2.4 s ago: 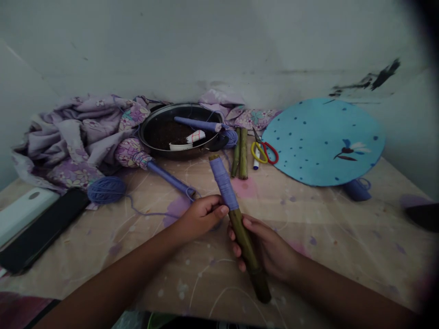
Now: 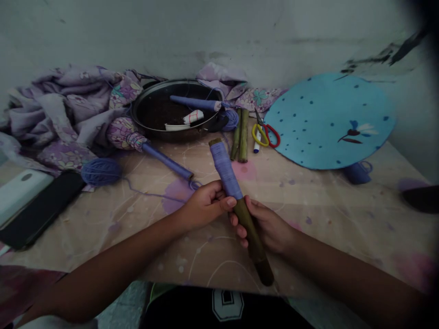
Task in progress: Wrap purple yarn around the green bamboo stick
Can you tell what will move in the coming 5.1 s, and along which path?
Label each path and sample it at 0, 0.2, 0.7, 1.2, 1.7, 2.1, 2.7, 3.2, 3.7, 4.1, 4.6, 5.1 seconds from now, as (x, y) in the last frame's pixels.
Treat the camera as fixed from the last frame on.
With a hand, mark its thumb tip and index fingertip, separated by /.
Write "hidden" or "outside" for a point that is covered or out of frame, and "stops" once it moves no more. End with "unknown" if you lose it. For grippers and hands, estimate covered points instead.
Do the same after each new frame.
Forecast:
green bamboo stick half wrapped in purple yarn: (241, 209) (240, 210) (240, 209) (237, 206) (236, 206) (236, 204) (236, 200) (236, 197) (237, 196) (235, 196) (236, 200) (235, 197)
right hand: (241, 196)/(233, 210) (243, 197)/(233, 210) (244, 198)/(233, 210) (242, 203)/(233, 205) (243, 205)/(232, 209) (245, 203)/(231, 209) (249, 200)/(231, 208) (244, 201)/(232, 215) (242, 200)/(232, 216) (246, 196)/(231, 211) (246, 203)/(229, 214) (244, 200)/(229, 212)

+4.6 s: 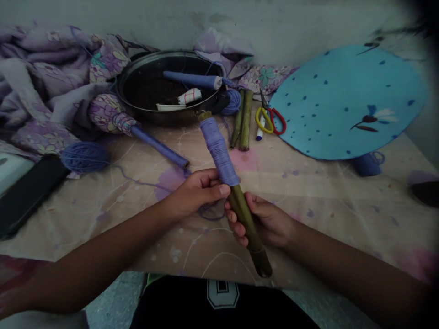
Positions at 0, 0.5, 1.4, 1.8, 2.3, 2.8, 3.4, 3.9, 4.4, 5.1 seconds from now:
green bamboo stick half wrapped in purple yarn: (235, 192) (233, 188) (234, 185) (232, 186) (230, 181) (230, 183) (234, 183) (234, 186) (235, 192) (233, 188)
left hand: (233, 190)/(237, 184) (234, 191)/(235, 188) (236, 193)/(234, 193) (236, 195)/(237, 192) (235, 195)/(238, 191) (237, 196)/(234, 193) (237, 195)/(239, 194) (238, 193)/(234, 196) (237, 191)/(238, 192) (237, 194)/(234, 194)
right hand: (246, 195)/(227, 206) (244, 191)/(226, 204) (248, 195)/(228, 203) (247, 201)/(226, 209) (247, 195)/(232, 209) (250, 199)/(232, 205) (254, 201)/(234, 205) (244, 192)/(226, 209) (244, 192)/(227, 208) (246, 189)/(228, 205)

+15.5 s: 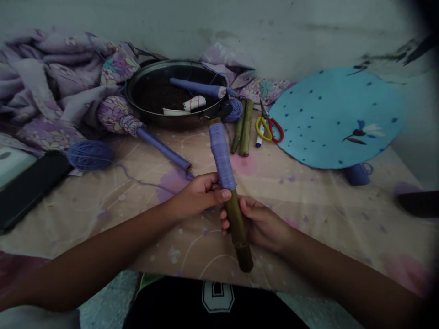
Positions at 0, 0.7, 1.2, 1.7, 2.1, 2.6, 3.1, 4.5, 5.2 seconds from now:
green bamboo stick half wrapped in purple yarn: (230, 194) (233, 193) (241, 200) (243, 203) (245, 206) (235, 195) (234, 193) (234, 195) (232, 187)
left hand: (236, 195)/(232, 194) (236, 196)/(235, 196) (240, 204)/(240, 203) (243, 205)/(240, 206) (247, 212)/(244, 208) (241, 195)/(233, 194) (237, 195)/(234, 196) (239, 199)/(235, 200) (235, 190)/(231, 185)
right hand: (241, 200)/(227, 206) (240, 199)/(228, 202) (247, 198)/(237, 216) (249, 199)/(238, 219) (251, 208)/(245, 227) (242, 200)/(232, 203) (243, 197)/(229, 203) (242, 194)/(229, 204) (241, 202)/(230, 200)

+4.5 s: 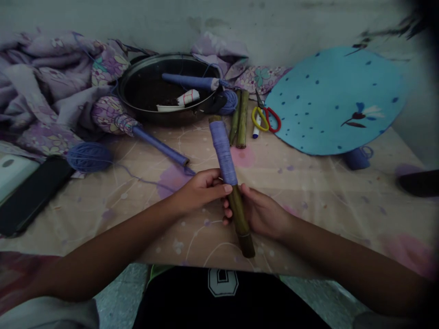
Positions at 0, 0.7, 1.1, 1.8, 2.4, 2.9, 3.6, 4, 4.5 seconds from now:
left hand: (237, 189)/(232, 190) (231, 181)/(228, 176) (226, 177)/(224, 179) (227, 177)/(225, 180) (230, 176)/(228, 183) (230, 180)/(228, 184) (232, 187)/(231, 189) (239, 200)/(238, 191) (240, 199)/(242, 196)
right hand: (240, 185)/(227, 195) (238, 192)/(228, 191) (237, 187)/(227, 192) (235, 187)/(224, 193) (237, 189)/(226, 189) (237, 191)/(228, 189) (238, 190)/(230, 195) (244, 192)/(232, 199) (245, 192)/(234, 205)

